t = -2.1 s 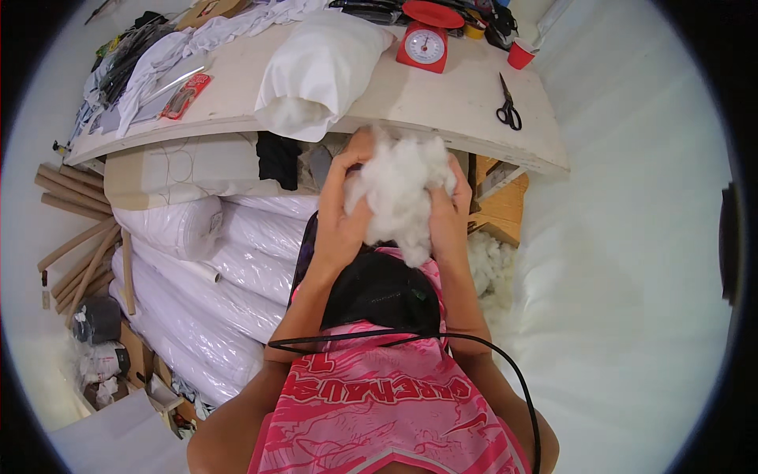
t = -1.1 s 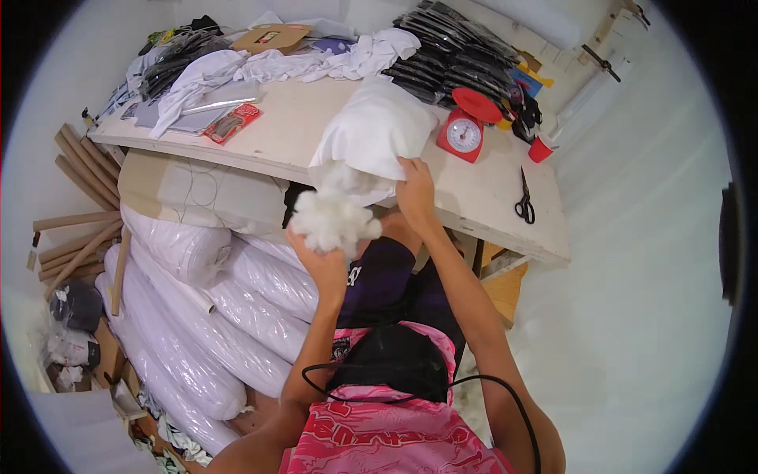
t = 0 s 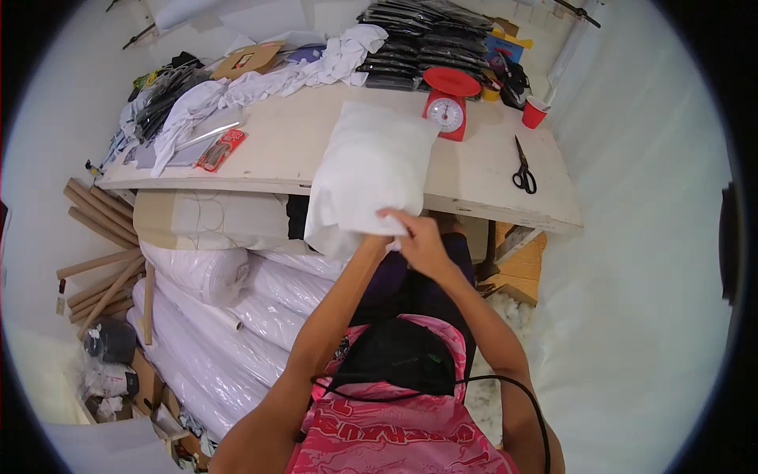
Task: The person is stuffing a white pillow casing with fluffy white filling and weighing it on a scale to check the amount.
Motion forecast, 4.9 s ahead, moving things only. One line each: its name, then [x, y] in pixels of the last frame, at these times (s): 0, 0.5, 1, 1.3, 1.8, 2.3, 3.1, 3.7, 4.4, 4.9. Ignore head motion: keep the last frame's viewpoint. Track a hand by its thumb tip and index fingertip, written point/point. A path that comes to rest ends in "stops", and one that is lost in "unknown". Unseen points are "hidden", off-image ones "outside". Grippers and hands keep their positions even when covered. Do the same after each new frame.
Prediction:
white pillow casing: [372, 172] [384, 179] [387, 182] [390, 189] [392, 184] [345, 199] [399, 195] [429, 28] [453, 49] [444, 53]
left hand: [389, 198]/[392, 194] [406, 235]/[411, 229] [392, 246]/[388, 227] [345, 244]/[341, 237] [356, 263]/[362, 261] [365, 268]/[369, 272] [315, 225]/[363, 206] [358, 24]/[379, 20] [377, 44]/[395, 45] [360, 52]/[370, 64]
right hand: [400, 234]/[383, 215] [411, 233]/[397, 220] [446, 217]/[438, 199] [458, 227]/[466, 212] [370, 248]/[366, 237] [383, 258]/[384, 245] [508, 137]/[505, 127] [509, 9]/[505, 12] [511, 52]/[510, 55] [526, 60]/[520, 65]

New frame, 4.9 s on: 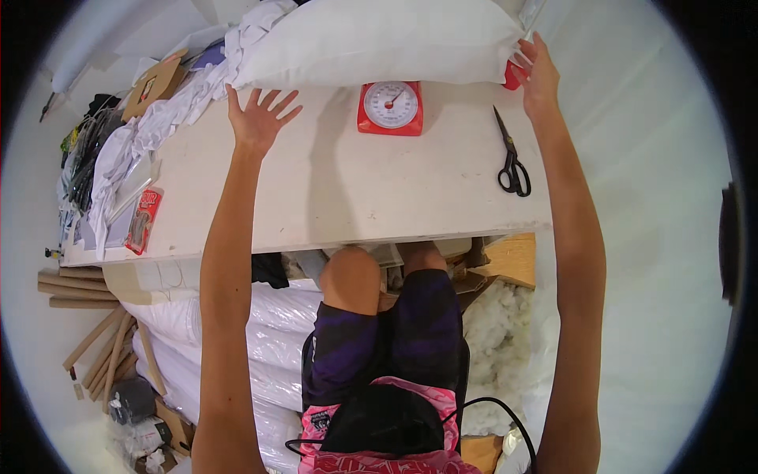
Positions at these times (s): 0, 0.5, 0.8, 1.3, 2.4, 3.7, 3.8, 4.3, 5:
white pillow casing: [381, 41] [381, 41] [326, 72] [230, 209] [290, 194] [271, 237] stops
clump of white filling: hidden hidden hidden hidden hidden hidden hidden [506, 386] outside
left hand: [229, 87]/[262, 86] [221, 87]/[258, 76] [193, 115]/[223, 92] [249, 280]/[205, 265] [272, 287]/[271, 269] [514, 417]/[513, 405] [515, 422]/[514, 411] [484, 435]/[493, 421] outside
right hand: [534, 37]/[518, 42] [512, 36]/[496, 40] [422, 46]/[409, 39] [264, 281]/[263, 268] [291, 277]/[282, 250] [480, 413]/[486, 421] [473, 410]/[478, 414] [509, 402]/[513, 389] outside

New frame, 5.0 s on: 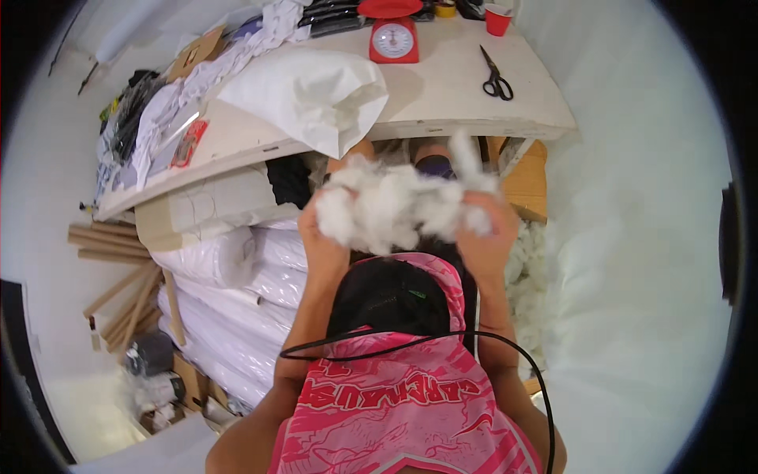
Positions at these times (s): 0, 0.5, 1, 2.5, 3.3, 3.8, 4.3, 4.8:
clump of white filling: [400, 204] [415, 214] [384, 223] [392, 224] [387, 221] [352, 203] [345, 221] [325, 229]
left hand: [353, 210]/[357, 195] [393, 246]/[395, 210] [310, 213]/[305, 206] [386, 240]/[369, 203] [377, 234]/[375, 219] [371, 242]/[364, 215] [305, 224]/[302, 213] [309, 225]/[312, 204]
right hand: [463, 219]/[464, 202] [392, 239]/[412, 207] [416, 242]/[423, 225] [428, 235]/[425, 210] [421, 211]/[413, 191] [343, 237]/[341, 194] [403, 211]/[408, 203] [334, 257]/[329, 227]

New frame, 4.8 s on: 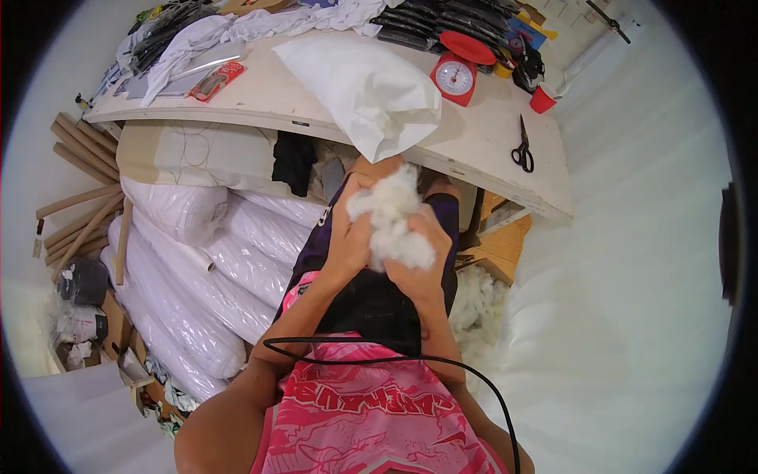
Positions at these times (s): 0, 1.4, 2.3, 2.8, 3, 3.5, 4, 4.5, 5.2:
clump of white filling: [391, 218] [427, 210] [421, 241] [395, 200] [402, 220] [399, 220] [453, 237] [452, 249] [443, 244]
left hand: [380, 208]/[384, 190] [396, 215]/[392, 184] [406, 270]/[405, 219] [387, 219]/[379, 192] [400, 239]/[398, 205] [366, 225]/[366, 215] [447, 286]/[454, 208] [440, 252]/[443, 242] [408, 225]/[414, 229]
right hand: [387, 247]/[398, 217] [447, 224]/[463, 204] [461, 232]/[459, 203] [435, 233]/[465, 198] [406, 249]/[426, 214] [470, 257]/[474, 249] [448, 269]/[477, 229] [411, 266]/[428, 237] [495, 243]/[493, 231]

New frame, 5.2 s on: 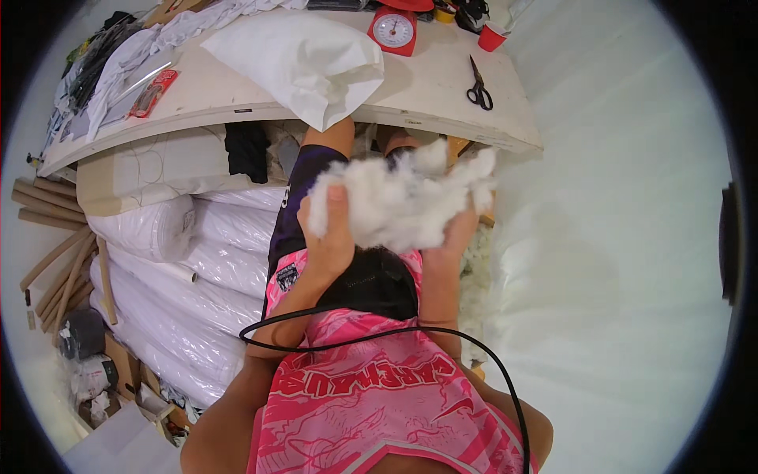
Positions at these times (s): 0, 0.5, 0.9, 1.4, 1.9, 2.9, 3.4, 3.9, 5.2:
white pillow casing: [302, 64] [302, 64] [302, 64] [302, 64] [313, 25] [305, 24] [282, 12] [293, 8] [249, 14]
clump of white filling: [400, 199] [379, 203] [321, 180] [388, 178] [423, 116] hidden hidden hidden hidden
red candy packet: [153, 92] [153, 92] [153, 92] [153, 92] [153, 92] [153, 92] [153, 92] [153, 92] [179, 77]
left hand: [348, 186]/[360, 189] [376, 218]/[372, 180] [288, 175]/[297, 167] [375, 217]/[375, 163] [343, 58]/[340, 41] [353, 27]/[354, 27] [330, 17]/[330, 20] [212, 39]/[200, 35] [166, 81]/[158, 77]
right hand: [462, 188]/[458, 175] [408, 196]/[413, 179] [431, 200]/[438, 188] [388, 184]/[404, 153] [438, 121]/[441, 109] [342, 63]/[340, 62] [316, 51]/[320, 44] [330, 46]/[321, 37] [189, 65]/[190, 60]

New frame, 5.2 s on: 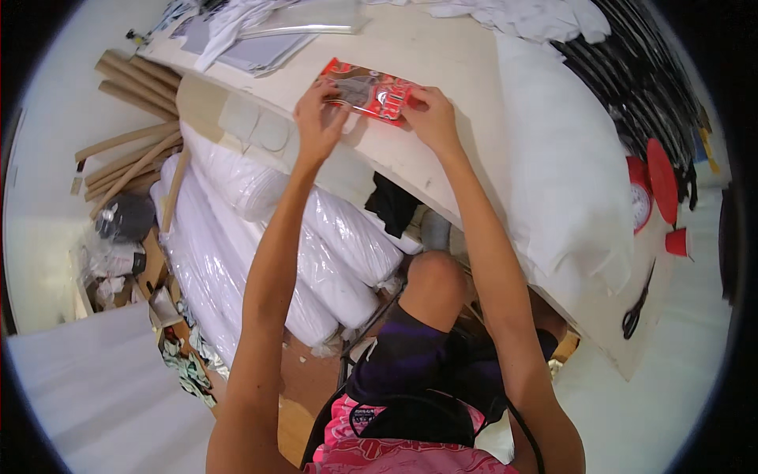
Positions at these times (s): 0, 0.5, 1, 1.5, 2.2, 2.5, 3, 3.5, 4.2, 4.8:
red candy packet: [368, 92] [360, 97] [348, 86] [362, 96] [426, 121] [408, 92] [427, 139] [428, 156] [420, 136] [438, 137]
left hand: [348, 110]/[337, 93] [354, 112]/[338, 93] [347, 103]/[331, 86] [352, 113]/[333, 96] [393, 142]/[386, 114] [390, 128]/[383, 100] [401, 170]/[391, 139] [382, 154]/[377, 140] [385, 142]/[375, 126] [404, 147]/[396, 134]
right hand: [400, 107]/[403, 94] [398, 118]/[398, 103] [397, 104]/[401, 92] [452, 155]/[456, 157] unknown

